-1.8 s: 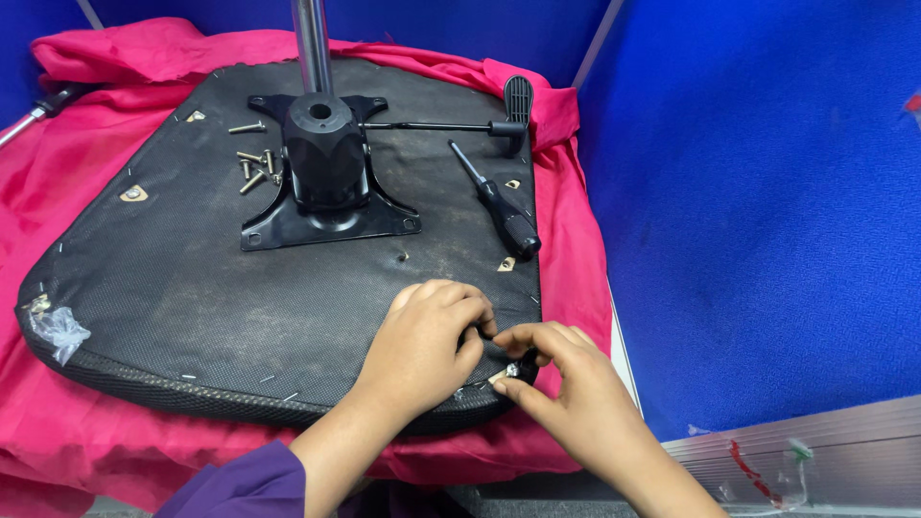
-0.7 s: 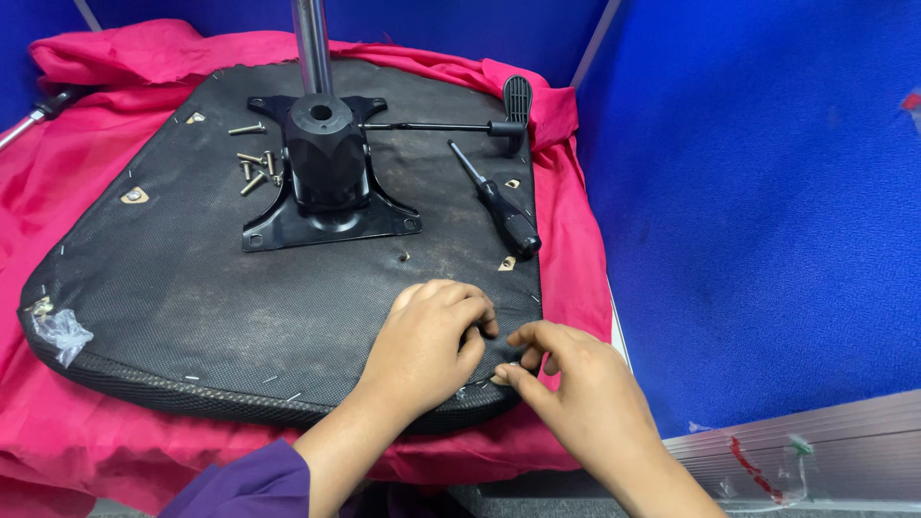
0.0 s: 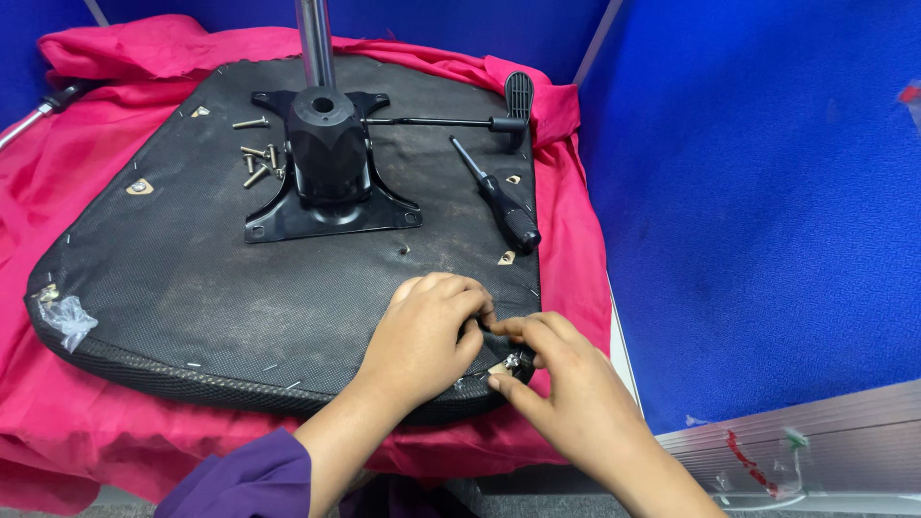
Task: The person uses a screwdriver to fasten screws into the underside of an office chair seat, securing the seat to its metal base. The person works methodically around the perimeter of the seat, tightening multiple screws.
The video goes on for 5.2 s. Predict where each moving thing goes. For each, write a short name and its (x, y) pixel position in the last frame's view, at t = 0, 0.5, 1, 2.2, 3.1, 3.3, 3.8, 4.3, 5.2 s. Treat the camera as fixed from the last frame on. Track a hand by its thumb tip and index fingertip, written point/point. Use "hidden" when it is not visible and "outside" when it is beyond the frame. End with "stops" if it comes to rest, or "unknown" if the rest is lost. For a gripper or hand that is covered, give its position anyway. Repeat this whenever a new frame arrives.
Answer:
right hand: (496, 381)/(501, 335) (509, 378)/(507, 348) (521, 370)/(507, 358) (519, 373)/(505, 360) (505, 374)/(525, 360) (512, 370)/(510, 356) (496, 371)/(489, 360) (516, 377)/(495, 363) (505, 379)/(508, 361)

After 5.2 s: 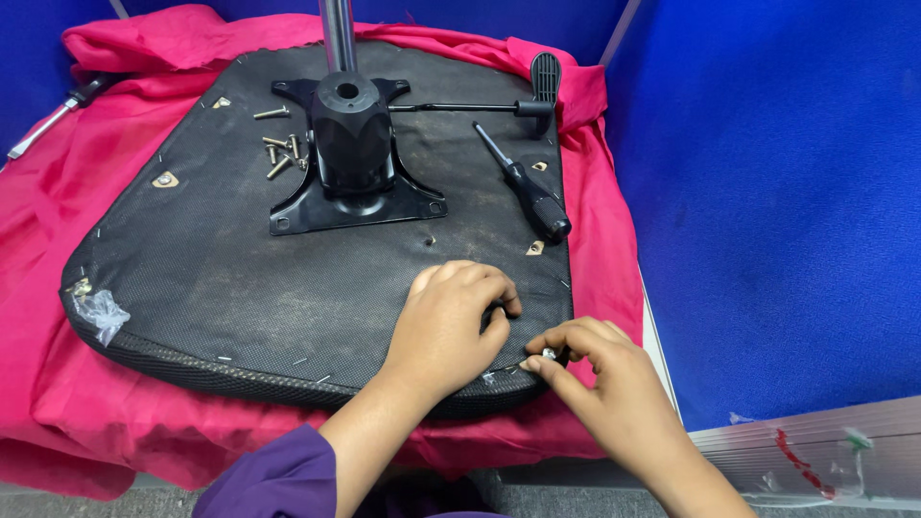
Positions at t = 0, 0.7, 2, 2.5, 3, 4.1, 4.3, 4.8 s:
right hand: (536, 370)/(538, 351) (543, 378)/(520, 356) (524, 373)/(523, 345) (540, 365)/(527, 349) (529, 374)/(536, 329) (555, 363)/(533, 339) (553, 375)/(528, 347) (553, 364)/(532, 343)

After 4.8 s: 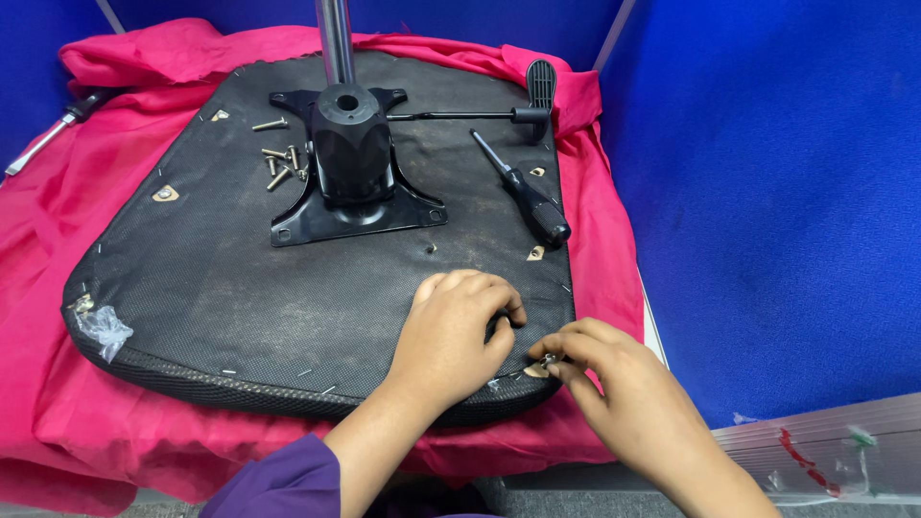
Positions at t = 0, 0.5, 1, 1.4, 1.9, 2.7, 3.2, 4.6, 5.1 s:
black-handled screwdriver: (527, 197) (527, 197) (527, 197) (527, 197) (511, 188) (354, 252) (347, 242) (94, 111) (18, 149)
silver screw: (548, 361) (548, 364) (516, 316) hidden hidden hidden (265, 201) hidden hidden
left hand: (503, 320)/(510, 321) (506, 323)/(509, 323) (536, 330)/(538, 267) (372, 227)/(386, 205) (262, 186)/(275, 167) (297, 213)/(285, 152) (251, 229)/(204, 166) (121, 231)/(165, 221) (130, 331)/(139, 293)
right hand: (559, 371)/(537, 350) (534, 379)/(532, 360) (533, 302)/(534, 290) (512, 256)/(543, 198) (481, 253)/(492, 207) (300, 290)/(294, 239) (291, 260)/(285, 198) (12, 73)/(51, 21) outside

